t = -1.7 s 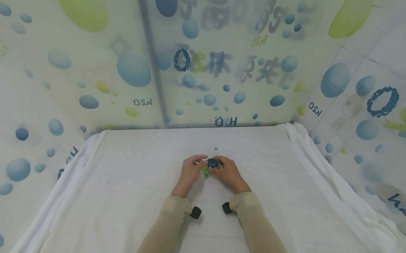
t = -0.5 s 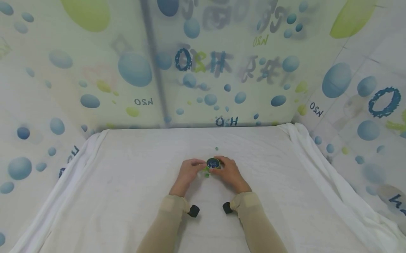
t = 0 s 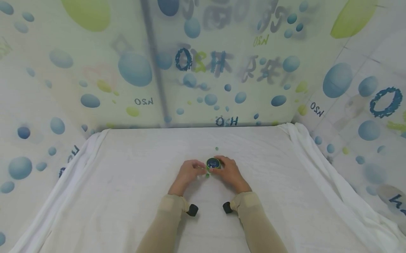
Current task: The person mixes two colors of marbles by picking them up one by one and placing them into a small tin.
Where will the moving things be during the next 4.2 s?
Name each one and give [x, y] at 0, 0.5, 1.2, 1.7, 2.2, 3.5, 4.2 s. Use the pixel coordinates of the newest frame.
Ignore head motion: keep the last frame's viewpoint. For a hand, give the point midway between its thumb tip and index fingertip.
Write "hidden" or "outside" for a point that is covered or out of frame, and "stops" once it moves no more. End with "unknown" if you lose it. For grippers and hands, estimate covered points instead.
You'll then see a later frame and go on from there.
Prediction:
green glass marble: [207, 176] [207, 176] [207, 176] [207, 176] [208, 176] [205, 170] [205, 163]

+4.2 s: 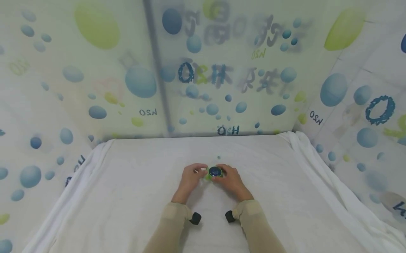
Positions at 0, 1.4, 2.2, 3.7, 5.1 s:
left hand: [204, 169] [204, 167] [200, 170] [200, 177] [201, 174]

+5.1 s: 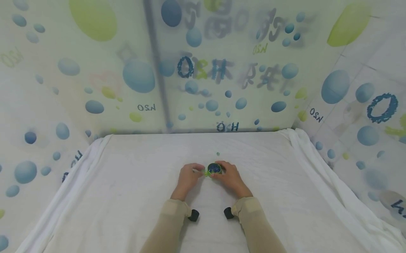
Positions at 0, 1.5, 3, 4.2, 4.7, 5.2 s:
green glass marble: [204, 173] [207, 163] hidden hidden hidden hidden
left hand: [200, 171] [204, 162] [200, 169] stops

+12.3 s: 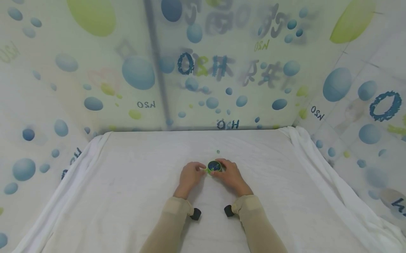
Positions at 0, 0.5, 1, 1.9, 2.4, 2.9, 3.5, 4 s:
green glass marble: [206, 170] [205, 167] [206, 163] [208, 160] hidden hidden hidden hidden
left hand: [202, 170] [201, 167] [202, 162] [205, 160] stops

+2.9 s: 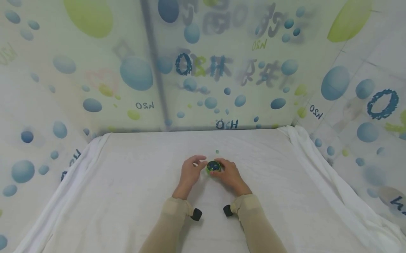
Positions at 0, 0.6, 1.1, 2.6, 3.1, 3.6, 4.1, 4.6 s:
left hand: [202, 160] [201, 158] [203, 157] [212, 154] [213, 154] [213, 154] [213, 154] [209, 152]

